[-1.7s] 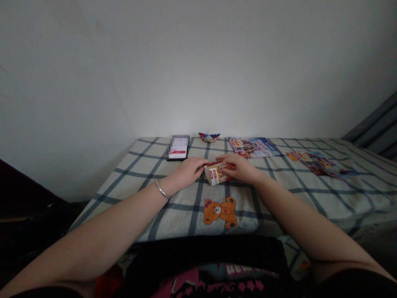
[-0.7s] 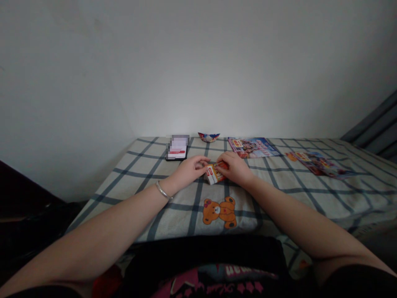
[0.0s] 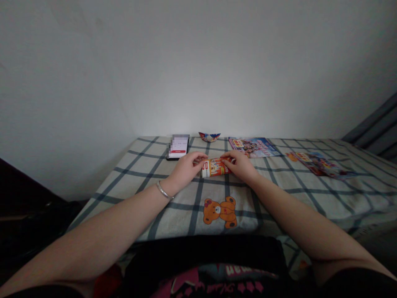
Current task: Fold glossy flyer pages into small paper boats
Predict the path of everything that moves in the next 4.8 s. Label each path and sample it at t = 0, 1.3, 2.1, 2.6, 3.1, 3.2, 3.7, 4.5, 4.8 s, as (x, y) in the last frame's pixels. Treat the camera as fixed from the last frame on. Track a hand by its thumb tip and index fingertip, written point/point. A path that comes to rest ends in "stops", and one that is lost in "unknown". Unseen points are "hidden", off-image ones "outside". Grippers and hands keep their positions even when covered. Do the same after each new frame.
folded red and orange glossy flyer page: (215, 167) (215, 167) (216, 171) (218, 163) (222, 159) (222, 159) (216, 169) stops
left hand: (204, 163)/(207, 158) (200, 161)/(205, 160) (204, 162)/(208, 162) (205, 160)/(205, 157) (206, 164)/(205, 165) (205, 165)/(205, 166) (207, 162)/(208, 159) (202, 160)/(203, 159) (201, 163)/(204, 163)
right hand: (223, 160)/(220, 159) (224, 159)/(222, 159) (219, 164)/(216, 162) (225, 156)/(223, 158) (228, 153)/(227, 154) (229, 152)/(228, 154) (221, 161)/(218, 163) (222, 161)/(222, 159) (222, 164)/(222, 163)

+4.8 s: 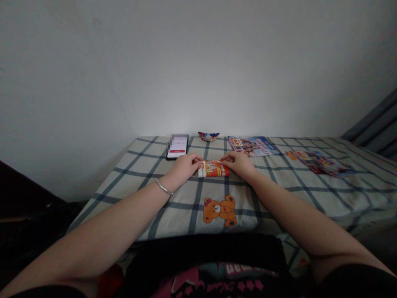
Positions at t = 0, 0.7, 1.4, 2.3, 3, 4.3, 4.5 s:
folded red and orange glossy flyer page: (213, 169) (213, 171) (213, 171) (213, 171) (214, 172) (216, 164) (216, 158)
left hand: (200, 162)/(203, 162) (203, 166)/(205, 168) (208, 173)/(203, 172) (205, 178)/(203, 168) (202, 179)/(204, 166) (203, 166)/(209, 155) (204, 167)/(209, 160)
right hand: (222, 163)/(221, 162) (221, 165)/(219, 166) (212, 175)/(220, 168) (217, 178)/(220, 165) (223, 178)/(223, 164) (228, 157)/(226, 158) (227, 156)/(227, 157)

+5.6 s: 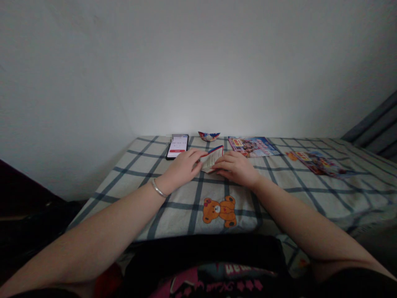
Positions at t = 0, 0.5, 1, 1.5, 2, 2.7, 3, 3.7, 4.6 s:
left hand: (201, 163)/(208, 155) (198, 160)/(201, 153) (205, 173)/(206, 174) (205, 178)/(210, 181) (204, 178)/(209, 181) (208, 180)/(216, 180) stops
right hand: (216, 172)/(212, 169) (220, 174)/(215, 177) (228, 177)/(221, 178) (226, 172)/(224, 172) (221, 168)/(221, 169) (220, 168)/(220, 168) (219, 169)/(218, 168) (217, 172)/(213, 167) (217, 172)/(214, 166)

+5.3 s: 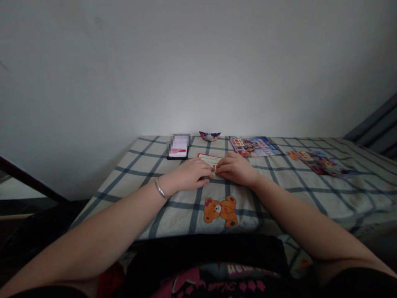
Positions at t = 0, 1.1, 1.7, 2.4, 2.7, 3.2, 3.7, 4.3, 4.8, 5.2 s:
folded red and orange glossy flyer page: (212, 164) (214, 164) (214, 164) (213, 163) (212, 163) (210, 159) (214, 156) (214, 155) (219, 162) (218, 165)
left hand: (208, 181)/(213, 180) (209, 182)/(211, 182) (210, 182)/(211, 181) (211, 177)/(211, 171) (210, 174)/(207, 173) (205, 169)/(206, 168) (205, 160)/(207, 156) (204, 159)/(198, 147) (203, 161)/(206, 154) (210, 176)/(215, 171)
right hand: (218, 173)/(215, 174) (236, 166)/(229, 169) (235, 166)/(232, 168) (226, 167)/(227, 167) (223, 171)/(220, 169) (222, 163)/(221, 164) (223, 163)/(220, 147) (226, 152)/(230, 149) (228, 155)/(231, 151) (227, 160)/(226, 152)

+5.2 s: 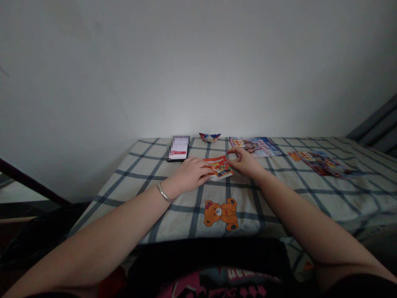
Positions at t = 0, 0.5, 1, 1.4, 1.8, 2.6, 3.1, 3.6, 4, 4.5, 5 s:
right hand: (228, 162)/(227, 153) (230, 168)/(221, 168) (225, 175)/(222, 176) (219, 173)/(218, 172) (219, 172)/(216, 169) (218, 172)/(217, 171) (219, 179)/(216, 183) (219, 181)/(214, 186) (221, 181)/(216, 186) (231, 175)/(226, 178) (239, 169)/(234, 171)

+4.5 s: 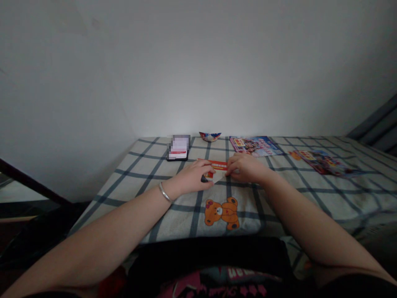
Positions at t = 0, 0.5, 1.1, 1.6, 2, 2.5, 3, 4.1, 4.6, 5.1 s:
folded red and orange glossy flyer page: (216, 170) (218, 170) (222, 171) (224, 177) (216, 175) stops
left hand: (211, 184)/(214, 176) (211, 184)/(214, 176) (206, 177)/(214, 179) (208, 177)/(212, 180) (211, 179)/(210, 172) (210, 178)/(212, 169) (212, 182)/(213, 170) (211, 172)/(207, 171) (210, 169)/(206, 168) (209, 170)/(207, 167)
right hand: (232, 174)/(226, 177) (239, 168)/(234, 170) (234, 165)/(225, 162) (231, 167)/(221, 161) (229, 169)/(222, 164) (229, 171)/(226, 172) (229, 172)/(225, 172) (221, 169)/(223, 168) (220, 167)/(222, 167) (221, 167)/(223, 165)

